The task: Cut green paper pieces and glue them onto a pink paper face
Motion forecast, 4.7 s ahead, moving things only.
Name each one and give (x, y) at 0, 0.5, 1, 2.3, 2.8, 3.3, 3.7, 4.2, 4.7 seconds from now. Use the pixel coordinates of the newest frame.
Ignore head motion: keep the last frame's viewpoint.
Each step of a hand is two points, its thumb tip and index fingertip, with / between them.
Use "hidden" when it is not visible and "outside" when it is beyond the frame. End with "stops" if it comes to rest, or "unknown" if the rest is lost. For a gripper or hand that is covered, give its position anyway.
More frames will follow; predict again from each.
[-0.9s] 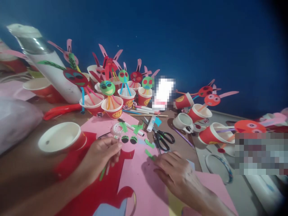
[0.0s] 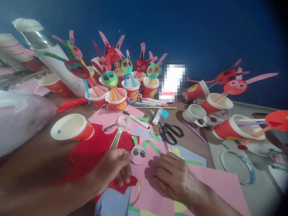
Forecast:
yellow paper sheet: (179, 206) (179, 206) (179, 206) (189, 178) (186, 187) (194, 193) (188, 186) (186, 180) (182, 176)
pink paper sheet with cut-outs: (151, 189) (151, 189) (151, 189) (151, 189) (151, 189) (161, 175) (156, 165) (150, 164) (150, 164)
black and clear pen: (164, 140) (164, 140) (164, 140) (168, 152) (152, 155) stops
left hand: (134, 153)/(130, 166) (132, 159)/(129, 167) (143, 195)/(145, 172) unknown
right hand: (155, 173)/(153, 175) (153, 173)/(151, 172) (154, 172)/(155, 175) (186, 156)/(193, 167) (180, 156)/(188, 166) (188, 155)/(193, 164) (190, 153)/(197, 164) (191, 149)/(196, 159) (190, 147)/(195, 156)

